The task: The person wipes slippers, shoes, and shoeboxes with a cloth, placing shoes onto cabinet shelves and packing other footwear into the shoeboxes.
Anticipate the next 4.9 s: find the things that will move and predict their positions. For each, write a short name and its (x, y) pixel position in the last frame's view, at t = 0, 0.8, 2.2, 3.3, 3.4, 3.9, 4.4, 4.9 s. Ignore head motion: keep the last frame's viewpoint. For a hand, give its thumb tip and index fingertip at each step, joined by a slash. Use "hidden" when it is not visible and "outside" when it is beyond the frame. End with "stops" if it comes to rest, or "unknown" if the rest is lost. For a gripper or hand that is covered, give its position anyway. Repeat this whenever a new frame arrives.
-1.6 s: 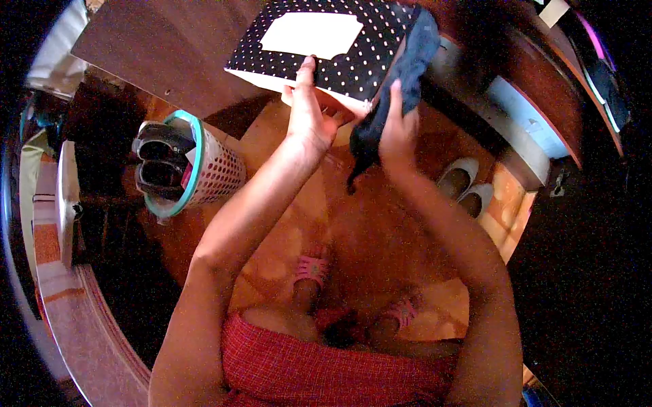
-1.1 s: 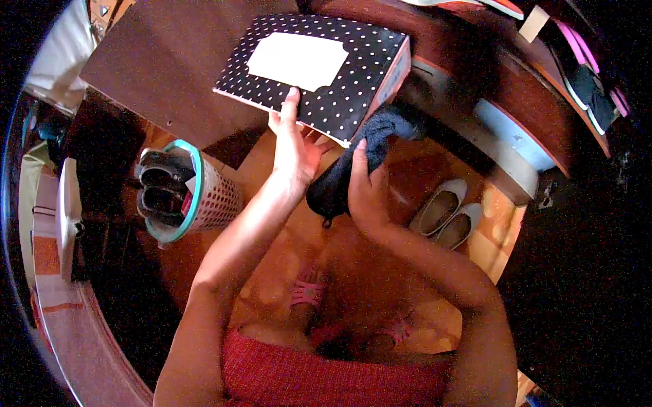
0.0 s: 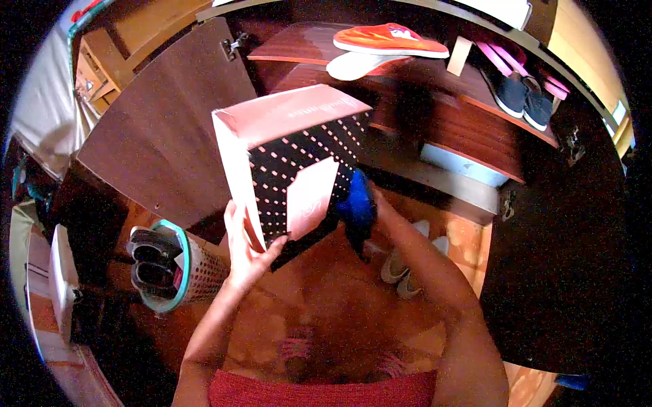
black polka-dot shoebox: (290, 168) (268, 206) (297, 239) (297, 239) (297, 239) (296, 236) (283, 223) (275, 212)
dark blue cloth: (357, 209) (300, 186) (422, 206) (364, 264) (359, 271) (362, 280) (357, 286) (341, 281)
left hand: (281, 238)/(241, 197) (246, 259)/(234, 211) (282, 242)/(277, 222) (302, 281)/(298, 249) (311, 270)/(317, 248) (315, 252)/(313, 225) (238, 200)/(238, 186) (229, 197)/(212, 177)
right hand: (326, 187)/(323, 171) (292, 185)/(295, 172) (424, 150)/(421, 143) (350, 240)/(355, 235) (343, 248)/(347, 237) (341, 270)/(336, 249) (335, 280)/(325, 243) (320, 273)/(311, 238)

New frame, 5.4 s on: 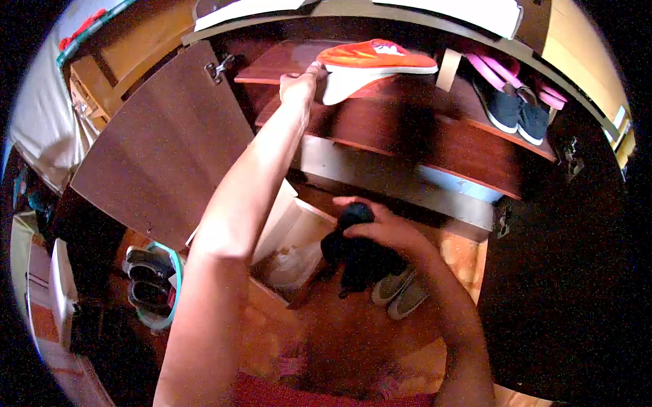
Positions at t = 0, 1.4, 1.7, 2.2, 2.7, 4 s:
dark blue cloth: (362, 249) (390, 250) (387, 250) (382, 246) (400, 232) (354, 261)
orange sneaker with white sole: (357, 86) (248, 200) (258, 184) (252, 219) (274, 222) (242, 219)
orange sneaker with white sole: (377, 58) (314, 198) (337, 186) (303, 163) (352, 173) (258, 240)
left hand: (315, 60)/(304, 70) (237, 231)/(226, 204) (238, 241)/(246, 226) (246, 258)/(263, 241) (246, 249)/(242, 228) (235, 253)/(224, 224)
right hand: (346, 234)/(337, 205) (364, 217)/(376, 202) (375, 217)/(386, 207) (368, 207)/(379, 194) (391, 197)/(404, 187) (337, 230)/(331, 215)

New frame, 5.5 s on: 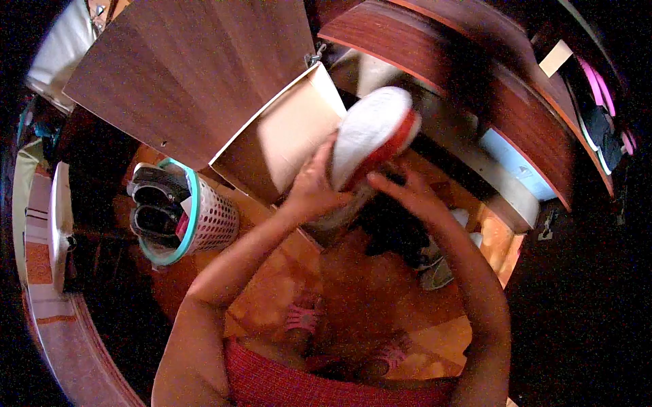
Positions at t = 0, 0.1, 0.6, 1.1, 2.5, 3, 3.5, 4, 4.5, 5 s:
dark blue cloth: (392, 226) (387, 219) (452, 220) (425, 250) (338, 280) (356, 267) (359, 272) (372, 267) (364, 267) (358, 263)
orange sneaker with white sole: (369, 132) (399, 130) (452, 150) (408, 177) (305, 215) (323, 202) (336, 204) (350, 197) (328, 206) (339, 167)
orange sneaker with white sole: (392, 148) (412, 153) (392, 157) (370, 163) (264, 206) (284, 194) (298, 195) (312, 184) (287, 196) (300, 133)
translucent white plastic bag: (334, 219) (335, 214) (337, 199) (269, 187) (192, 250) (184, 249) (169, 249) (155, 259) (147, 270) (211, 260)
left hand: (348, 198)/(335, 135) (365, 197)/(358, 128) (321, 192)/(315, 186) (203, 147)/(208, 139) (140, 234)/(140, 227) (131, 271)/(115, 259) (136, 290)/(92, 235) (131, 314)/(79, 238) (97, 311)/(90, 254) (259, 329)/(256, 305)
right hand: (370, 185)/(376, 161) (377, 160)/(391, 142) (446, 174)/(462, 154) (410, 211)/(403, 174) (316, 243)/(273, 219) (338, 245)/(304, 202) (354, 244)/(318, 207) (367, 249)/(321, 197) (341, 261)/(311, 208) (333, 259)/(303, 208)

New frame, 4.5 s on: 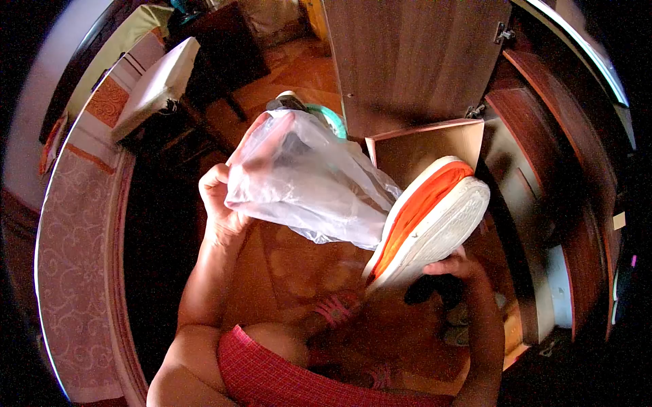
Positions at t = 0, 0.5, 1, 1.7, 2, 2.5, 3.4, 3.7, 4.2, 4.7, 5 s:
dark blue cloth: (434, 289) (433, 283) (445, 280) (424, 288) (431, 273) (437, 244) (503, 281) (500, 260) (480, 315) (474, 306) (464, 288)
orange sneaker with white sole: (438, 232) (461, 210) (448, 215) (427, 201) (430, 203) (480, 191) (413, 195) (422, 196) (415, 151) (437, 158) (453, 174)
orange sneaker with white sole: (416, 209) (451, 174) (430, 175) hidden hidden hidden (431, 212) hidden hidden hidden (480, 169)
translucent white plastic bag: (306, 181) (378, 207) (359, 163) (416, 181) (443, 156) (473, 187) (425, 212) (440, 217) (453, 161) (468, 151) (492, 165)
left hand: (230, 172)/(265, 131) (368, 277)/(396, 253) (317, 193)/(340, 119) (372, 253)/(402, 250) (339, 186)/(347, 178) (383, 237)/(389, 242) (406, 206)/(410, 193) (409, 215)/(413, 190) (421, 160)/(404, 140) (445, 156)/(430, 143) (465, 187)/(451, 165)
right hand: (426, 273)/(421, 228) (422, 269)/(417, 224) (429, 255)/(433, 211) (411, 225)/(419, 204) (440, 232)/(453, 208) (480, 206)/(464, 196) (502, 244)/(519, 202) (515, 219)/(515, 207) (464, 284)/(478, 229) (469, 272)/(469, 240) (491, 244)/(494, 215)

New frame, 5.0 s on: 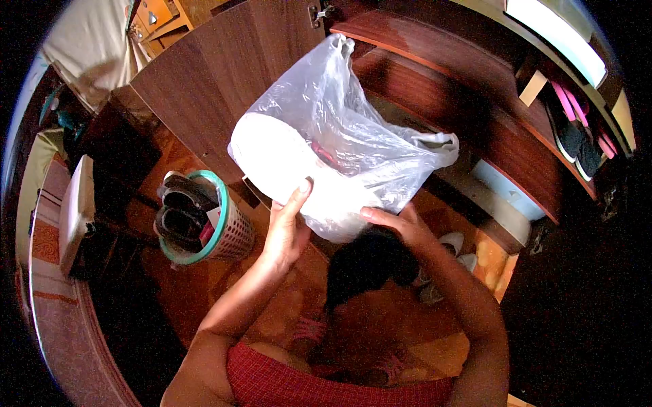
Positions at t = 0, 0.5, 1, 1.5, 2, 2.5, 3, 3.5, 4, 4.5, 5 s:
dark blue cloth: (369, 265) (415, 245) (406, 249) (417, 247) (441, 237) (412, 267) (383, 235) (386, 257) (383, 261) (405, 277) (410, 253)
orange sneaker with white sole: (297, 178) (339, 210) (333, 218) (344, 221) (356, 218) (363, 183) (345, 192) (352, 192) stops
orange sneaker with white sole: (321, 158) (334, 189) (329, 197) hidden hidden hidden (332, 184) (343, 186) stops
translucent white plastic bag: (331, 148) (344, 166) (335, 191) (349, 204) (352, 212) (361, 186) (339, 193) (345, 194) (345, 193) (345, 206) (345, 206)
left hand: (306, 184)/(302, 168) (291, 176)/(287, 174) (268, 176)/(273, 177) (276, 186)/(286, 185) (300, 242)/(307, 219) (306, 197)/(315, 188) (325, 212)/(314, 203) (331, 225)/(321, 205) (326, 221)/(319, 199) (332, 223)/(324, 195) (386, 215)/(384, 207)
right hand: (366, 215)/(365, 185) (395, 218)/(395, 192) (399, 199)/(394, 203) (414, 201)/(414, 194) (425, 202)/(428, 172) (413, 216)/(401, 205) (369, 197)/(364, 198) (362, 245)/(370, 239) (360, 242)/(358, 224) (381, 254)/(372, 236) (420, 203)/(412, 205)

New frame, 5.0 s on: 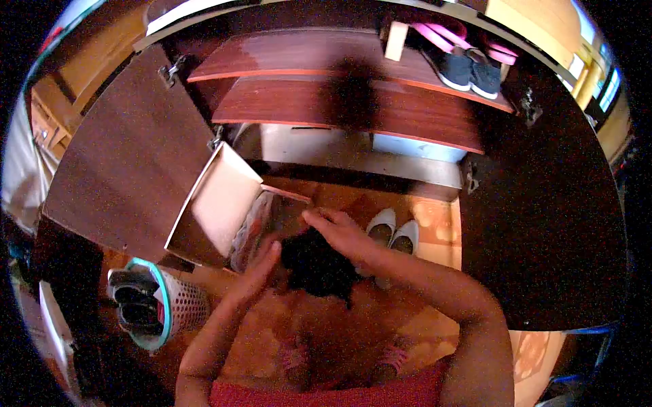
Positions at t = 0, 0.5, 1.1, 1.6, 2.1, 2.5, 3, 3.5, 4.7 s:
dark blue cloth: (319, 265) (430, 180) (475, 137) (464, 155) (454, 160) (426, 164) (339, 242) (341, 249) (318, 286)
pair of pink slippers: (441, 36) (441, 36) (438, 38) (442, 36) (432, 53) (304, 123) (250, 237) (260, 239) (263, 233)
left hand: (277, 242)/(280, 232) (413, 109)/(407, 102) (434, 27)/(425, 33) (433, 33)/(427, 36) (403, 68)/(404, 69) (259, 174)/(264, 162) (225, 272)/(222, 256) (239, 268)/(228, 254) (257, 262)/(260, 248)
right hand: (304, 217)/(305, 218) (437, 159)/(444, 130) (445, 110)/(454, 72) (441, 112)/(447, 75) (441, 116)/(446, 77) (431, 124)/(439, 74) (341, 228)/(325, 189) (342, 237)/(327, 203) (292, 279)/(276, 251)

